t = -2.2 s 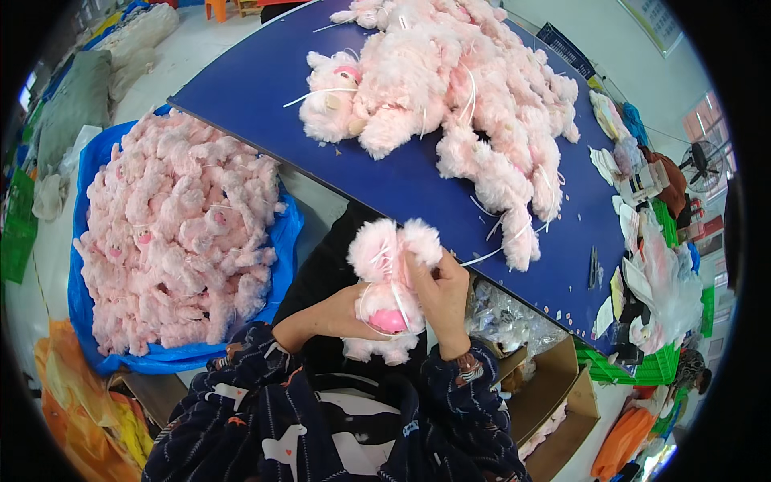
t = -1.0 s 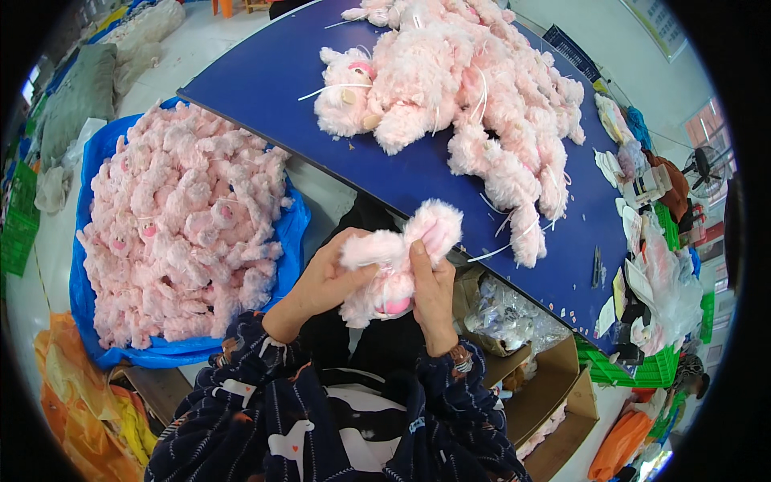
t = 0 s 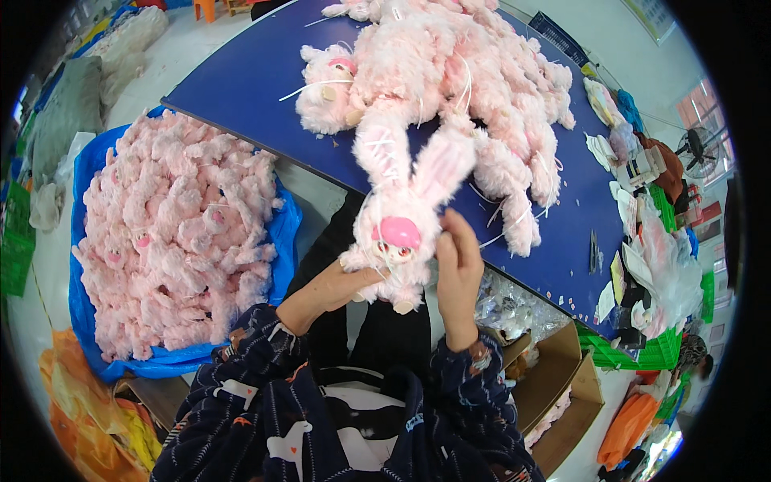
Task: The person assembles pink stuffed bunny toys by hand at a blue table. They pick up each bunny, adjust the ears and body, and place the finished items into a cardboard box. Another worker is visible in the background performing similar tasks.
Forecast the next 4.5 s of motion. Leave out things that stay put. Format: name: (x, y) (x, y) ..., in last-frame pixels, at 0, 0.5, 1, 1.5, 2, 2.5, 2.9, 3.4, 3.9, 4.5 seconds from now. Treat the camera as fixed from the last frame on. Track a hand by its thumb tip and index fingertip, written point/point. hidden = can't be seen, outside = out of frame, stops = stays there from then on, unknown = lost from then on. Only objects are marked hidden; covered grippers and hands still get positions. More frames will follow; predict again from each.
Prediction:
pink plush bunny: (398, 219) (385, 224) (363, 219) (363, 223) (326, 224) (319, 232) (156, 196) hidden hidden hidden
pink plush bunny: (502, 172) (502, 172) (502, 172) (502, 172) (502, 172) (502, 172) (502, 172) (459, 178) (406, 293) (408, 278)
left hand: (384, 270)/(396, 251) (383, 285)/(388, 274) (371, 279)/(377, 257) (374, 279)/(366, 246) (352, 271)/(353, 246) (352, 286)/(360, 271) (153, 224)/(168, 200) (352, 222)/(402, 245) (373, 347)/(399, 293) (386, 324)/(395, 280)
right hand: (440, 238)/(444, 219) (421, 264)/(412, 260) (388, 308)/(383, 293) (402, 277)/(406, 283) (352, 304)/(356, 287) (343, 299)/(350, 291) (430, 270)/(441, 262) (484, 255)/(487, 235) (487, 254)/(513, 227) (429, 255)/(429, 228)

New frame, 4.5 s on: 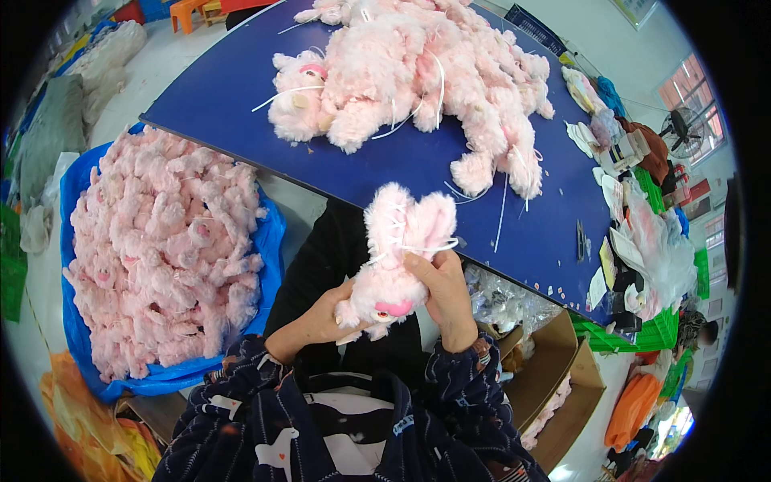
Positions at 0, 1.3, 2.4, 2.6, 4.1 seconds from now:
pink plush bunny: (390, 280) (385, 204) (392, 201) (397, 203) (376, 277)
left hand: (373, 327)/(378, 283) (380, 253)/(382, 232) (391, 251)/(391, 228) (395, 251)/(395, 226) (359, 278)/(364, 259)
right hand: (409, 255)/(408, 229) (424, 248)/(408, 246) (402, 288)/(405, 269) (382, 298)/(385, 279) (386, 265)/(383, 260)

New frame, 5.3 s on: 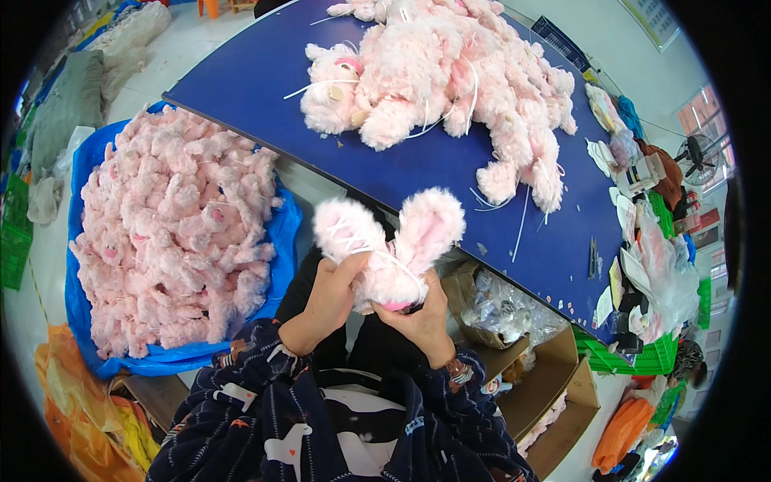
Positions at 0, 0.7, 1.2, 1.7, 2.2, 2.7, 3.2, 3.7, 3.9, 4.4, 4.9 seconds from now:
pink plush bunny: (390, 277) (401, 264) (362, 242) (470, 263) (628, 447) hidden hidden hidden hidden hidden hidden
pink plush bunny: (541, 153) (541, 153) (541, 153) (541, 153) (541, 153) (541, 153) (538, 143) (616, 249) (510, 297) (427, 264) (387, 232)
left hand: (364, 256)/(377, 251) (392, 328)/(395, 276) (357, 305)/(372, 295) (390, 296)/(402, 263) (364, 226)/(371, 226) (378, 273)/(384, 271) (375, 282)/(382, 281) (447, 314)/(457, 241) (459, 348)/(475, 278) (413, 314)/(423, 285) (389, 285)/(396, 263)
right hand: (376, 303)/(406, 263) (391, 303)/(427, 253) (397, 320)/(410, 278) (465, 333)/(460, 311) (610, 427)/(624, 396) (552, 277)/(544, 271) (548, 178)/(557, 170) (640, 243)/(652, 236) (548, 287)/(568, 281) (477, 232)/(480, 208) (439, 252)/(438, 233)

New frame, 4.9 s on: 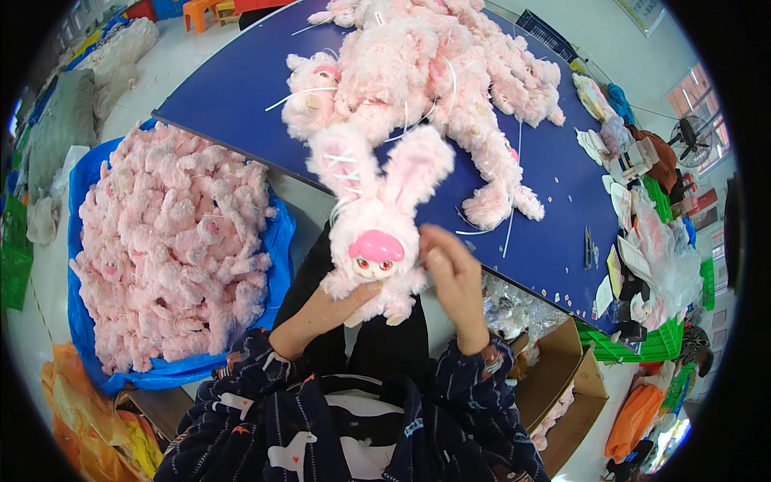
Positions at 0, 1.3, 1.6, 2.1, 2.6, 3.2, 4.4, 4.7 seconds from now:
pink plush bunny: (375, 235) (301, 227) (132, 187) hidden hidden hidden hidden hidden
pink plush bunny: (494, 160) (494, 160) (494, 160) (475, 210) (405, 312) (398, 339) (394, 283) (398, 286)
left hand: (379, 287)/(385, 266) (320, 274)/(319, 248) (155, 234)/(182, 190) (351, 243)/(393, 257) (351, 316)/(396, 295) (381, 350)/(398, 320) (380, 323)/(385, 285) (380, 326)/(389, 291)
right hand: (427, 252)/(425, 233) (377, 287)/(388, 288) (485, 219)/(497, 213) (500, 278)/(501, 252) (483, 296)/(480, 289) (402, 306)/(399, 284) (466, 231)/(440, 223) (454, 223)/(430, 223)

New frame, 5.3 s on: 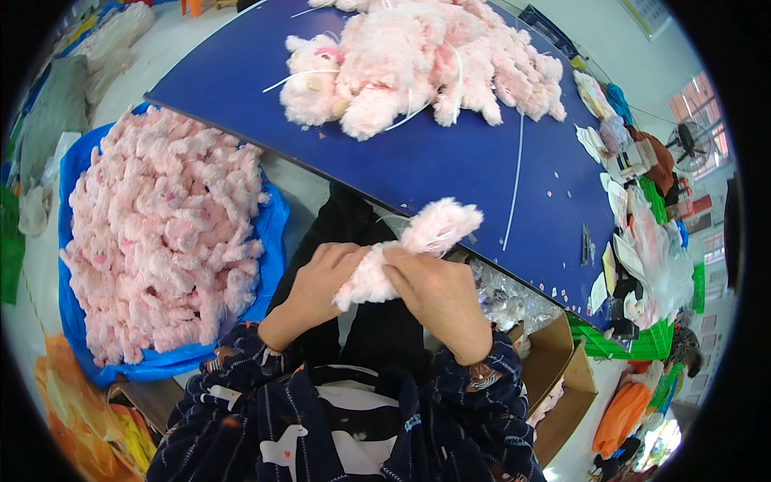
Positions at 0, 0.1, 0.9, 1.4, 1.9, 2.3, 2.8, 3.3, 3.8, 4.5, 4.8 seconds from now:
pink plush bunny: (385, 268) (389, 264) (346, 196) (332, 201) (319, 229) (301, 227) (275, 231) hidden hidden hidden hidden
pink plush bunny: (385, 58) (385, 58) (385, 58) (385, 58) (385, 58) (385, 58) (385, 58) (388, 51) (402, 94) (334, 197) (333, 201)
left hand: (360, 285)/(366, 250) (355, 282)/(362, 248) (359, 251)/(360, 220) (352, 263)/(349, 228) (351, 276)/(343, 240) (328, 269)/(316, 230) (296, 263)/(286, 233) (247, 231)/(260, 220) (317, 233)/(332, 197) (353, 248)/(353, 223) (350, 252)/(350, 225)
right hand: (399, 272)/(398, 258) (398, 277)/(400, 268) (400, 280)/(409, 253) (372, 277)/(383, 272) (379, 260)/(379, 249) (352, 260)/(350, 240) (351, 250)/(337, 232) (391, 94)/(407, 86) (437, 168)/(444, 141) (352, 294)/(351, 278) (341, 286)/(354, 287)

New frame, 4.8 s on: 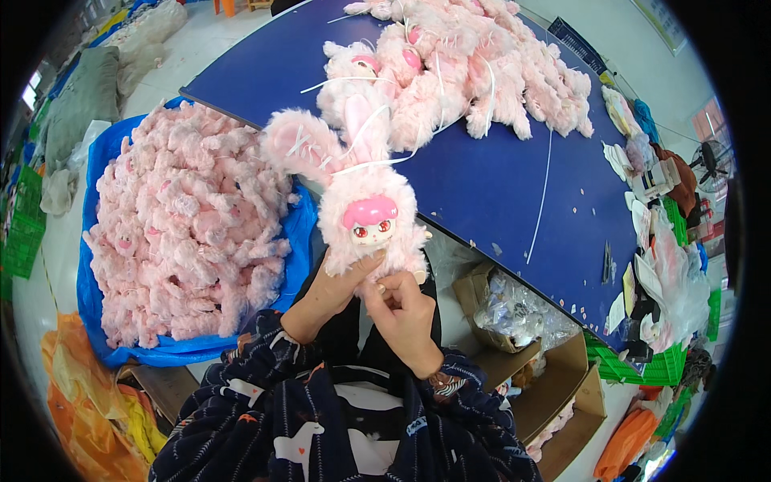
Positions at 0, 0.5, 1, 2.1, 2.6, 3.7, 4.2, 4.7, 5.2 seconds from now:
pink plush bunny: (366, 205) (363, 203) (377, 229) (384, 269) (191, 186) hidden hidden hidden hidden
pink plush bunny: (431, 99) (431, 99) (431, 99) (431, 99) (436, 99) (378, 262) (375, 266) (386, 287) (381, 292)
left hand: (379, 256)/(381, 230) (375, 257)/(377, 229) (383, 280)/(380, 244) (370, 308)/(375, 278) (238, 243)/(247, 216) (393, 302)/(395, 254) (374, 268)/(386, 257) (376, 266)/(382, 253) (371, 263)/(374, 239)
right hand: (368, 287)/(380, 290) (412, 301)/(402, 277) (399, 293)/(417, 295) (411, 226)/(417, 204) (421, 140)/(416, 146) (436, 197)/(430, 180) (431, 236)/(418, 227) (404, 252)/(392, 260) (396, 264)/(389, 263)

